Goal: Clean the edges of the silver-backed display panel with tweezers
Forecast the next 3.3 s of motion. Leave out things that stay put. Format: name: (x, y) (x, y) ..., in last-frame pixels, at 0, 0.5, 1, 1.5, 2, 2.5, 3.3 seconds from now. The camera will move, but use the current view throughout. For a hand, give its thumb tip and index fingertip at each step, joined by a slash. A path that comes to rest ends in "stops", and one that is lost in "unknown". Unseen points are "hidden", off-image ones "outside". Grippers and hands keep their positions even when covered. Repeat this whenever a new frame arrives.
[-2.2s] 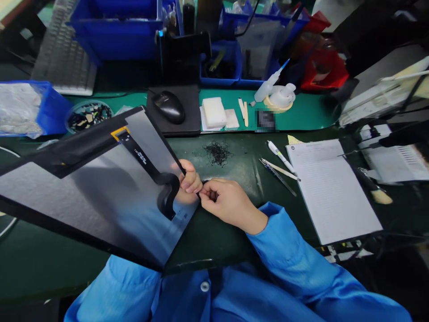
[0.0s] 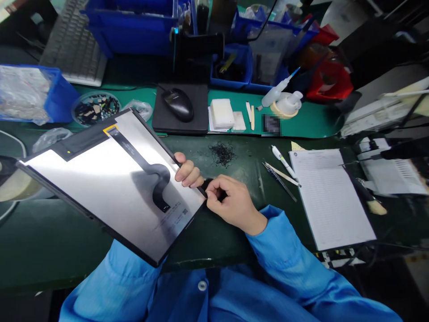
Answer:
silver-backed display panel: (122, 182) (119, 179) (123, 182) (127, 184) (132, 186) (130, 187) (117, 180)
left hand: (158, 156)/(179, 161) (165, 150)/(183, 165) unknown
right hand: (211, 193)/(210, 197) (209, 192)/(207, 198) (212, 193)/(212, 198) (212, 193)/(212, 199) (213, 198)/(215, 202) (220, 204)/(223, 207) (209, 186)/(210, 192)

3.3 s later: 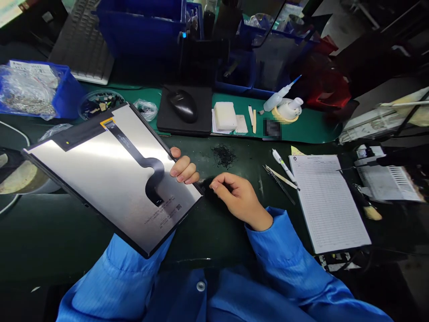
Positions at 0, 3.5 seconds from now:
silver-backed display panel: (122, 176) outside
left hand: (151, 156)/(174, 156) (128, 306)/outside
right hand: (211, 186)/(212, 191) (228, 295)/(216, 290)

